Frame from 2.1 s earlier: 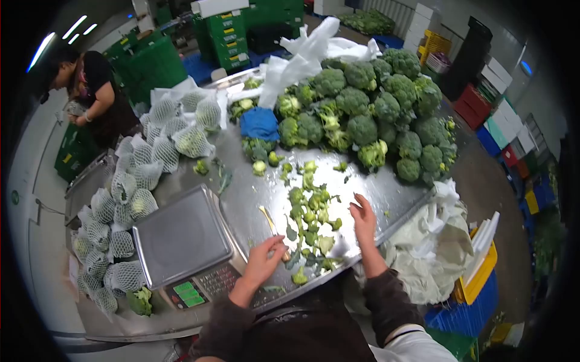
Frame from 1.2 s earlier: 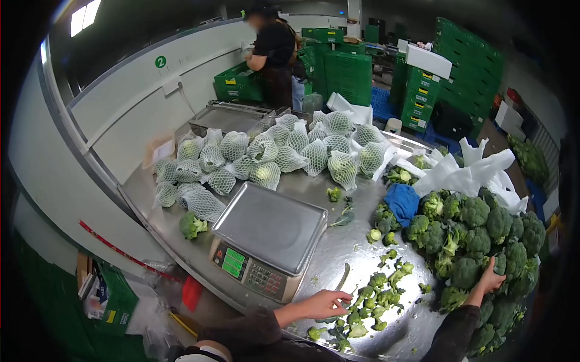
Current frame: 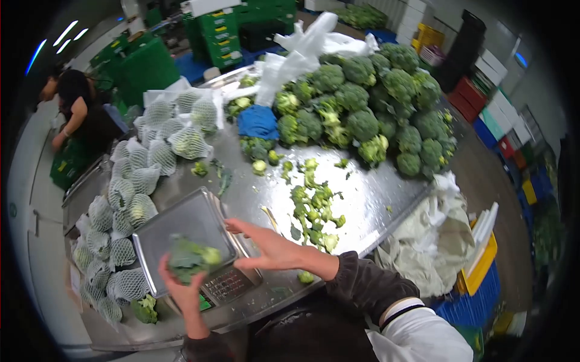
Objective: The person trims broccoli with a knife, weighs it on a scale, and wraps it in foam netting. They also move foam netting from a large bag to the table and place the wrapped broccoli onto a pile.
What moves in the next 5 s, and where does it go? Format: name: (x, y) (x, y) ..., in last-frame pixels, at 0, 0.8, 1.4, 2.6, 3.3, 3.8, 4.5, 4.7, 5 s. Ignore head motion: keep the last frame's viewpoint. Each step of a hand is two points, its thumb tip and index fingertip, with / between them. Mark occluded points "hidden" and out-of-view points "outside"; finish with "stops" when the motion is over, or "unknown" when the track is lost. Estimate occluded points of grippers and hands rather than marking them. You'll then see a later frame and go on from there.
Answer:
small leafy broccoli head: (192, 259) (168, 253) stops
bunch of white foam net sleeves: hidden (430, 241) (430, 241) (415, 261) (420, 259) (397, 231) (335, 166) stops
large woven sack: (424, 246) (424, 246) (424, 249) (416, 255) (429, 242) (418, 249) stops
white foam net sleeve: hidden hidden hidden hidden hidden hidden hidden (458, 181) (446, 190)
left hand: (204, 274)/(169, 256) (233, 282)/(216, 268) (404, 262)/(394, 257) (400, 262)/(397, 260) (413, 256)/(416, 247) (409, 237)/(402, 219) (337, 184)/(323, 165) (355, 199)/(355, 178) (354, 214)/(354, 196)
right hand: (239, 268)/(227, 220) (418, 252)/(423, 247) (421, 261)/(420, 260) (415, 277)/(424, 258) (421, 264)/(435, 244) (421, 234)/(433, 204) (459, 178)/(478, 170) (463, 182)/(479, 180) (441, 202)/(446, 199)

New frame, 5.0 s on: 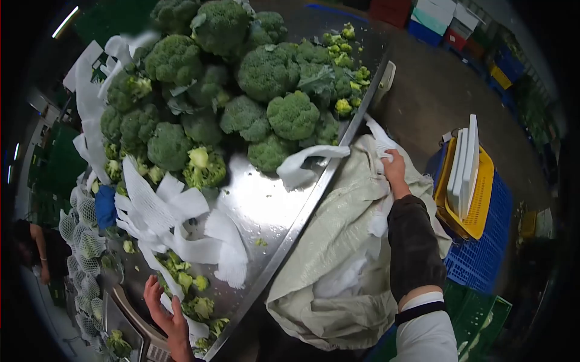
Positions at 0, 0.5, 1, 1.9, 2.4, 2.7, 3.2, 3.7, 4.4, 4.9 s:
small broccoli floret: hidden hidden (128, 235) (128, 235) (128, 235) (128, 235) (128, 235) (114, 290) (131, 352) (139, 357)
curved knife with wooden handle: (167, 307) (167, 307) (167, 307) (167, 307) (167, 307) (167, 307) (167, 307) (167, 307) (163, 305) (144, 346)
bunch of white foam net sleeves: (177, 226) (177, 226) (177, 226) (177, 226) (177, 226) (161, 198) (177, 211) stops
white foam net sleeve: (382, 140) (386, 169) (149, 267) hidden hidden hidden hidden hidden hidden hidden
white foam net sleeve: hidden (177, 312) (177, 312) (171, 308) (161, 275) (177, 234) hidden hidden hidden hidden
left hand: (173, 301)/(157, 285) (208, 330)/(194, 316) (182, 361)/(168, 351) (160, 361)/(155, 353) (164, 358)/(160, 349) (166, 356)/(163, 348) (155, 352)/(150, 344) (135, 345)/(130, 335) (125, 352)/(129, 346) (134, 357)/(138, 349)
right hand: (380, 161)/(387, 152) (394, 212)/(411, 202) (186, 290)/(181, 283) (170, 326)/(150, 309) (147, 276)/(137, 266) (165, 239)/(151, 232) (124, 252)/(118, 242) (112, 290)/(114, 284) (168, 319)/(167, 309) (150, 351)/(143, 343)

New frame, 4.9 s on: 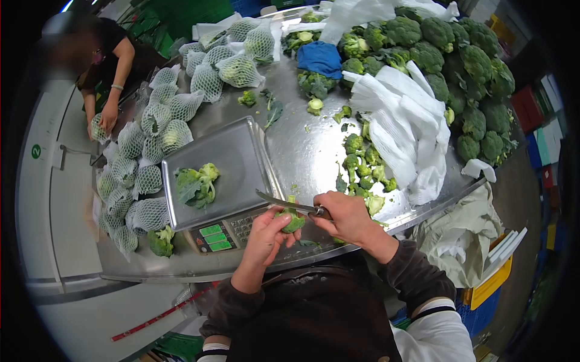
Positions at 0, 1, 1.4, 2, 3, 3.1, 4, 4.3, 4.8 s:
small leafy broccoli head: (197, 185) (197, 185) (197, 185) (200, 197) (218, 194) (216, 194) stops
small broccoli floret: (291, 218) (284, 212) (282, 186) (284, 195) (231, 192) (229, 191) (227, 193) (226, 193) hidden
curved knife with wooden handle: (304, 208) (316, 180) (308, 173) stops
left hand: (287, 216)/(296, 208) (269, 204)/(289, 202) (187, 194)/(189, 187) (203, 214)/(177, 192) (217, 190)/(212, 175) (214, 191)/(213, 176) (213, 190)/(212, 178) (208, 189)/(208, 178) (211, 195)/(211, 179)
right hand: (318, 217)/(323, 203) (319, 197)/(328, 182) (275, 190)/(274, 176) (279, 200)/(277, 183) (234, 200)/(225, 173) (227, 202)/(222, 173) (224, 183)/(215, 168) (234, 185)/(220, 176) (213, 179)/(210, 167)

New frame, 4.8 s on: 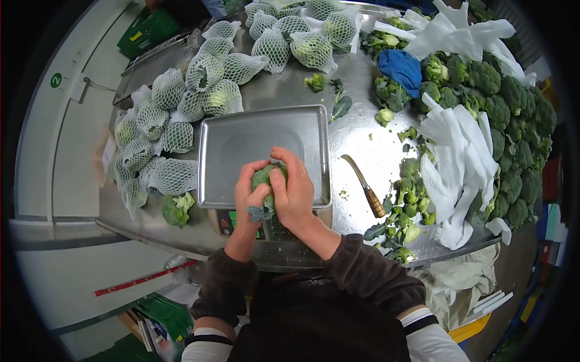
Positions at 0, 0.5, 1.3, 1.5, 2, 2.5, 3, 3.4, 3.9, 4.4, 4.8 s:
small leafy broccoli head: (266, 186) (275, 181) (275, 179) (275, 179) (275, 179) (275, 179) (275, 179) (275, 179) (275, 179) (294, 244) (288, 224)
white foam net sleeve: hidden hidden (455, 201) (443, 190) (372, 246) (406, 246) (366, 269) (295, 266) (263, 208) (289, 252) (288, 234)
left hand: (266, 186)/(268, 165) (269, 171)/(269, 159) (229, 168)/(229, 154) (296, 240)/(290, 219) (368, 201)/(371, 193) (335, 215)/(348, 204) (312, 241)/(312, 240) (291, 264)/(301, 258) (229, 183)/(241, 179) (246, 216)/(274, 212) (254, 194)/(281, 190)
right hand: (280, 172)/(279, 157) (289, 136)/(269, 140) (383, 172)/(393, 154) (441, 198)/(453, 188) (379, 238)/(370, 231) (374, 207)/(366, 201) (361, 209)/(350, 211) (314, 229)/(299, 229) (296, 183)/(299, 167) (349, 214)/(319, 221) (359, 212)/(335, 193)

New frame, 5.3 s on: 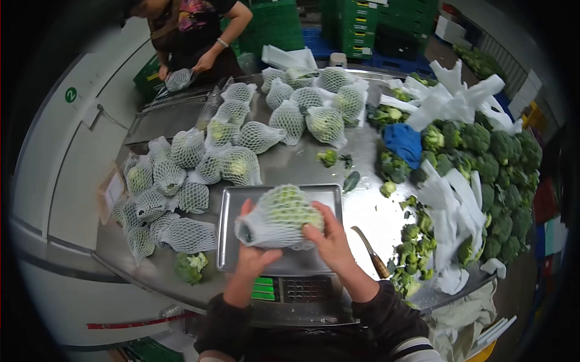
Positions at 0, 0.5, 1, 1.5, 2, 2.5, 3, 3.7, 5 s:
small leafy broccoli head: (283, 215) (237, 136) (229, 133) (229, 133) (229, 133) (229, 133) (229, 133) (229, 133) hidden
white foam net sleeve: (277, 218) (236, 135) (228, 133) (228, 133) (228, 133) (228, 133) (228, 133) (228, 133) hidden
round broccoli head: (394, 168) (394, 168) (394, 165) (365, 202) (293, 240) stops
white foam net sleeve: hidden hidden hidden hidden hidden (453, 202) (403, 262) (351, 300) (291, 251)
left hand: (279, 251)/(249, 204) (223, 129)/(222, 136) (227, 158)/(220, 152) (355, 223)/(342, 194) (296, 257)/(278, 222) (289, 265)/(274, 244) (405, 274)/(402, 254) (353, 275)/(362, 270) (260, 244)/(270, 243)
right hand: (306, 228)/(311, 203) (378, 193)/(379, 182) (398, 166)/(394, 152) (374, 230)/(391, 202) (371, 267)/(377, 253) (452, 207)/(464, 195) (412, 264)/(413, 253) (388, 259)/(382, 252) (320, 245)/(316, 230)

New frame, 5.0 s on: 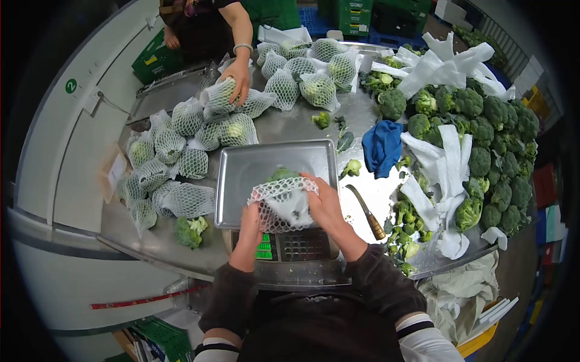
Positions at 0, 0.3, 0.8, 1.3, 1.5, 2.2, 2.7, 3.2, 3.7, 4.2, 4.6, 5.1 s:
round broccoli head: (285, 183) (285, 221) (293, 245) (226, 109) (227, 99) stops
white foam net sleeve: (285, 203) (280, 257) (289, 248) (224, 111) (227, 99) stops
large light green broccoli head: (469, 213) (469, 213) (469, 213) (469, 213) (469, 213) (473, 210) (294, 171) (265, 179) stops
white foam net sleeve: (495, 236) (495, 236) (495, 236) (495, 236) (495, 236) (495, 236) (497, 237) (440, 222) (355, 220) (323, 253) (341, 245) (283, 251)
left hand: (255, 199)/(265, 198) (239, 211)/(270, 201) (266, 227)/(291, 223) (198, 117)/(210, 109) (200, 104)/(208, 105) (393, 212)/(389, 192) (296, 183)/(274, 150) (386, 228)/(387, 217) (359, 241)/(351, 220) (336, 216)/(338, 200) (319, 238)/(310, 234) (277, 256)/(283, 252)
right hand: (312, 192)/(307, 177) (324, 233)/(310, 227) (339, 230)/(319, 236) (342, 221)/(331, 224) (383, 220)/(374, 220) (476, 218)/(479, 212) (493, 233)/(500, 231) (441, 234)/(445, 230) (373, 222)/(381, 195) (339, 217)/(337, 208) (355, 205)/(350, 201) (302, 205)/(287, 214)

